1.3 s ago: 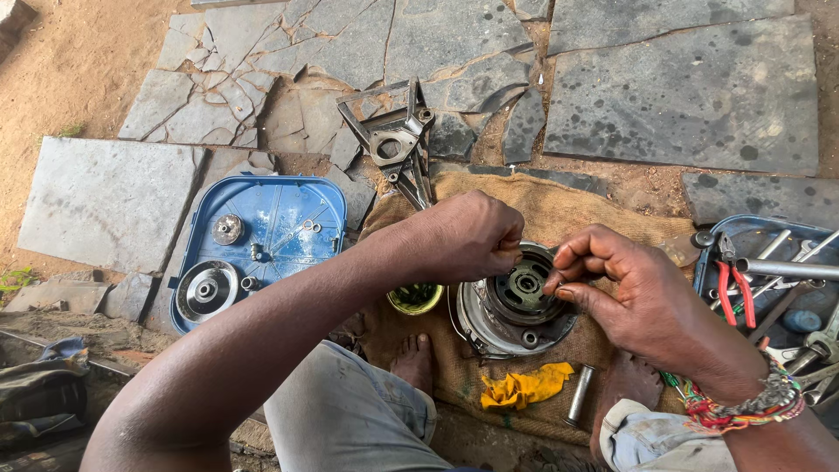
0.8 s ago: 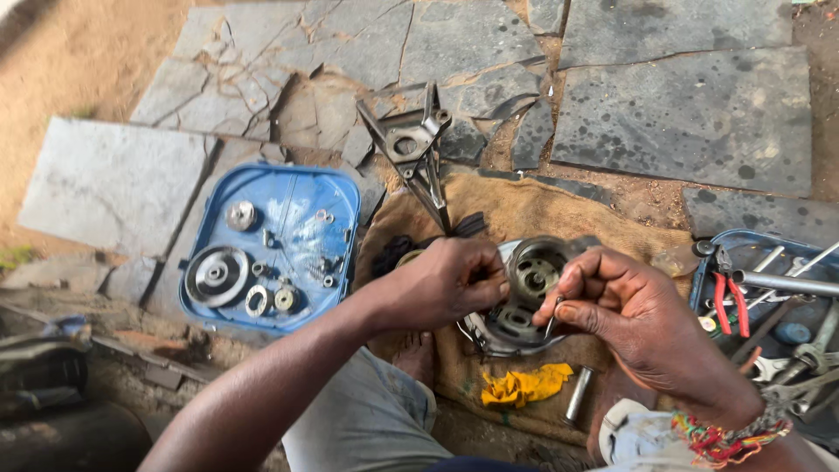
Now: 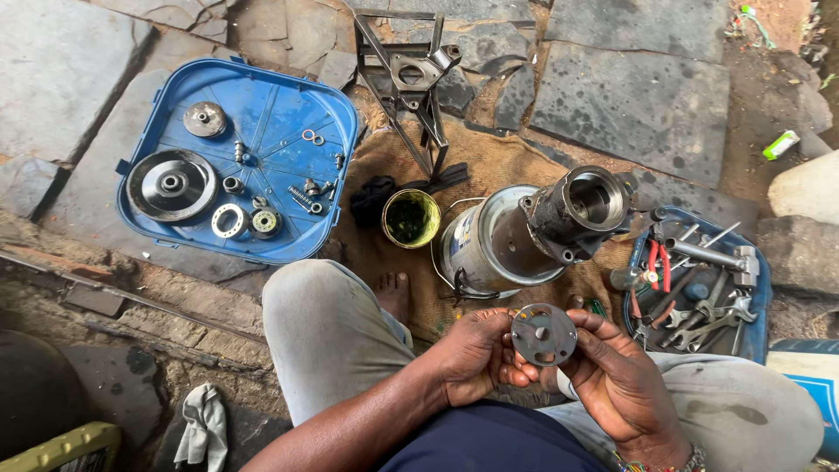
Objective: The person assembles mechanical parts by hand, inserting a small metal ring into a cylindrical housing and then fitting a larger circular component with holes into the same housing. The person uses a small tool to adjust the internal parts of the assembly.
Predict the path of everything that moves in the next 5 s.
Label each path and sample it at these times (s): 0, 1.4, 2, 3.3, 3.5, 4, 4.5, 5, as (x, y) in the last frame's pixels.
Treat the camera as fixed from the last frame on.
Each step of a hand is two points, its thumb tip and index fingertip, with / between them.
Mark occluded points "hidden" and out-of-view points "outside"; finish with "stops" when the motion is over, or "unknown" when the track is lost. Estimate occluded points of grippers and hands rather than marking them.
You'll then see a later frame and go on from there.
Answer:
dark round metal plate with holes: (543, 334) (547, 322) (551, 319) (567, 317) (557, 321) (568, 320) (559, 334) (495, 360)
thin steel dowel pin: hidden (588, 328) hidden (584, 347) hidden hidden hidden hidden
left hand: (517, 316)/(534, 334) (513, 296)/(538, 305) (519, 305)/(540, 305) (540, 327)/(541, 306) (533, 318)/(537, 308) (528, 310)/(546, 312) (521, 309)/(531, 319) (487, 313)/(496, 324)
right hand: (587, 332)/(569, 319) (594, 337)/(583, 326) (602, 330)/(593, 320) (600, 331)/(574, 312) (581, 334)/(571, 323) (602, 332)/(583, 330) (584, 347)/(569, 335) (508, 379)/(507, 366)

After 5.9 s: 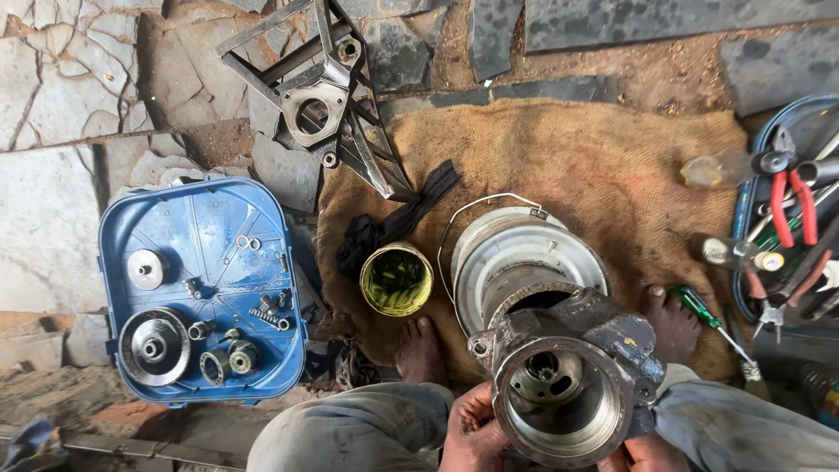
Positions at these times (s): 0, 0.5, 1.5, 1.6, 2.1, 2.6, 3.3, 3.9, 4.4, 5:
dark round metal plate with holes: (523, 432) (520, 444) outside outside outside outside outside stops
thin steel dowel pin: hidden (613, 418) (576, 432) (579, 433) outside hidden hidden hidden hidden hidden
left hand: (515, 404)/(519, 391) (515, 415)/(517, 400) outside outside outside (536, 445)/(534, 447) (546, 448)/(543, 448) (547, 452)/(545, 450) (545, 449)/(541, 442) (541, 444)/(541, 440)
right hand: (602, 437)/(599, 397) (613, 425)/(602, 389) (587, 432)/(577, 402) (591, 432)/(581, 406) outside/(585, 451) (531, 337)/(519, 312) (542, 332)/(534, 315) (555, 316)/(545, 308) (544, 347)/(529, 307) (579, 368)/(520, 303)

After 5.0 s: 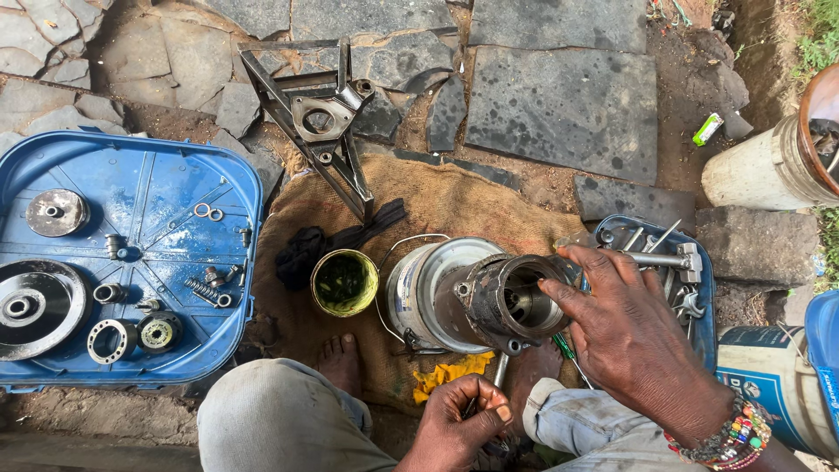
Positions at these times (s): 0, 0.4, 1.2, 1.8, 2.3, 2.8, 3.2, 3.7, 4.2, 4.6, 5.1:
dark round metal plate with holes: (496, 450) (494, 448) (489, 444) (459, 431) (432, 419) (412, 408) (404, 408) (407, 465) (384, 394) (424, 296) (444, 279)
thin steel dowel pin: hidden hidden hidden hidden hidden (414, 399) (405, 403) (419, 445) (398, 371) (424, 309) (442, 294)
left hand: (505, 410)/(502, 409) (505, 412)/(500, 408) (499, 409)/(497, 406) (490, 403)/(490, 399) (438, 400)/(442, 389) (414, 374)/(426, 373) (406, 376)/(416, 377) (408, 413)/(428, 416) (370, 337)/(403, 327) (402, 247)/(430, 263) (405, 232)/(448, 252)
right hand: (574, 325)/(543, 277) (573, 328)/(544, 277) (574, 327)/(550, 282) (675, 396)/(677, 350) outside outside outside outside (680, 458)/(682, 447) (527, 424)/(522, 402) (488, 393)/(487, 389)

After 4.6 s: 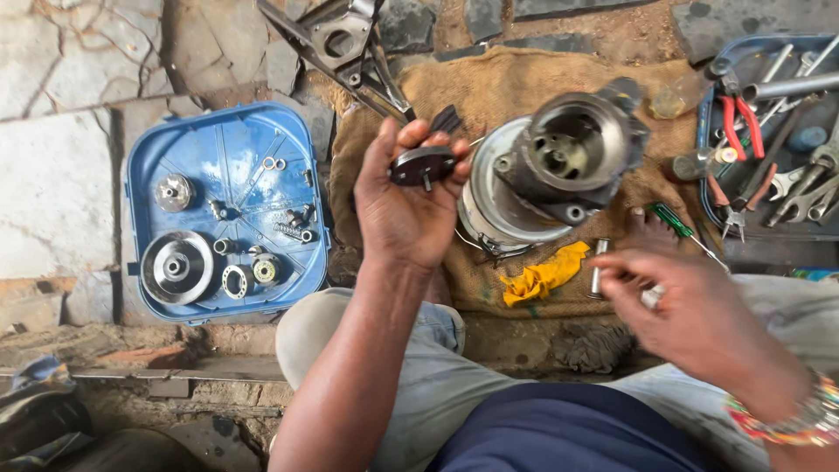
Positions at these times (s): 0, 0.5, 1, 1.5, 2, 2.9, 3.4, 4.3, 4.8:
dark round metal plate with holes: (422, 167) (436, 144) (427, 140) (432, 145) (429, 143) (437, 150) (435, 147) (431, 178) (438, 232)
thin steel dowel pin: (426, 180) (439, 159) (432, 154) (435, 159) (433, 158) (440, 151) (438, 145) (438, 152) (420, 199)
left hand: (379, 122)/(417, 132) (376, 107)/(434, 115) (369, 106)/(424, 107) (375, 112)/(429, 114) (374, 110)/(428, 116) (384, 112)/(438, 115) (381, 110)/(437, 110) (406, 135)/(441, 118) (391, 168)/(429, 155)
right hand: (601, 285)/(595, 266) (596, 283)/(597, 281) (563, 295)/(567, 285) (552, 281)/(558, 271) (553, 296)/(570, 298) (544, 283)/(539, 254) (546, 280)/(545, 263) (552, 307)/(549, 303) (621, 292)/(606, 269)

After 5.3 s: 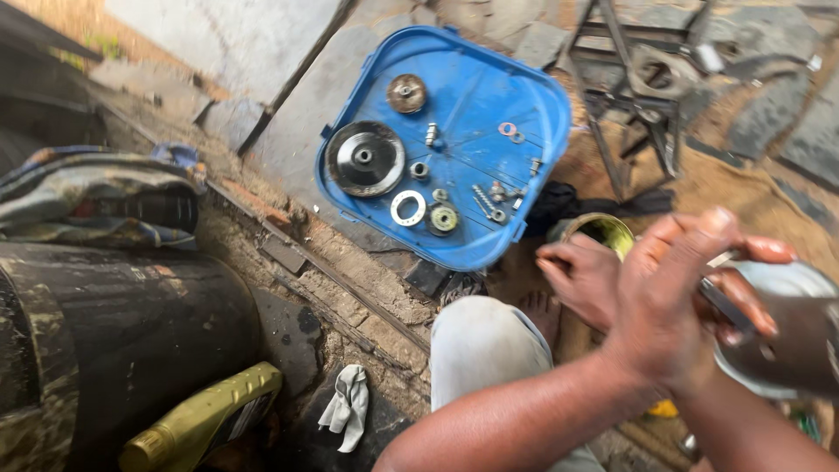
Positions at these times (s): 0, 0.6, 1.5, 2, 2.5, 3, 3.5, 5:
dark round metal plate with holes: (725, 308) (697, 303) (679, 257) (712, 264) (720, 266) (725, 272) (730, 272) (730, 286)
thin steel dowel pin: (718, 260) (718, 248) (718, 230) (743, 242) (753, 246) (758, 250) (765, 250) (765, 264)
thin steel dowel pin: hidden (467, 206) outside hidden hidden hidden hidden hidden
left hand: (714, 231)/(730, 263) (693, 246)/(696, 243) (657, 186)/(715, 201) (706, 199)/(739, 212) (722, 200)/(751, 217) (728, 207)/(755, 223) (734, 207)/(760, 223) (744, 222)/(760, 237)
right hand: (541, 264)/(541, 252) (474, 220)/(482, 215) outside outside outside outside outside outside

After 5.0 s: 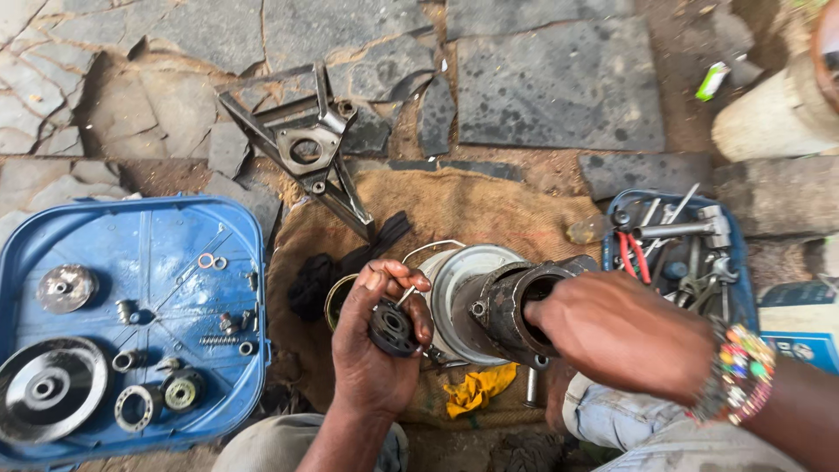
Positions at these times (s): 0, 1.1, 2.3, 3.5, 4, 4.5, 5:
thin steel dowel pin: (405, 296) (397, 299) (403, 300) (402, 299) (405, 301) (409, 301) (423, 300)
left hand: (370, 277)/(395, 274) (362, 281)/(392, 277) (365, 280)/(394, 273) (366, 280)/(395, 273) (369, 280)/(397, 273) (373, 281)/(401, 275) (390, 284)/(416, 279)
right hand: (556, 323)/(552, 320) (553, 303)/(557, 305) (562, 297)/(555, 296) (572, 311)/(567, 308) (564, 298)/(564, 303) (572, 318)/(551, 289) (633, 304)/(619, 266)

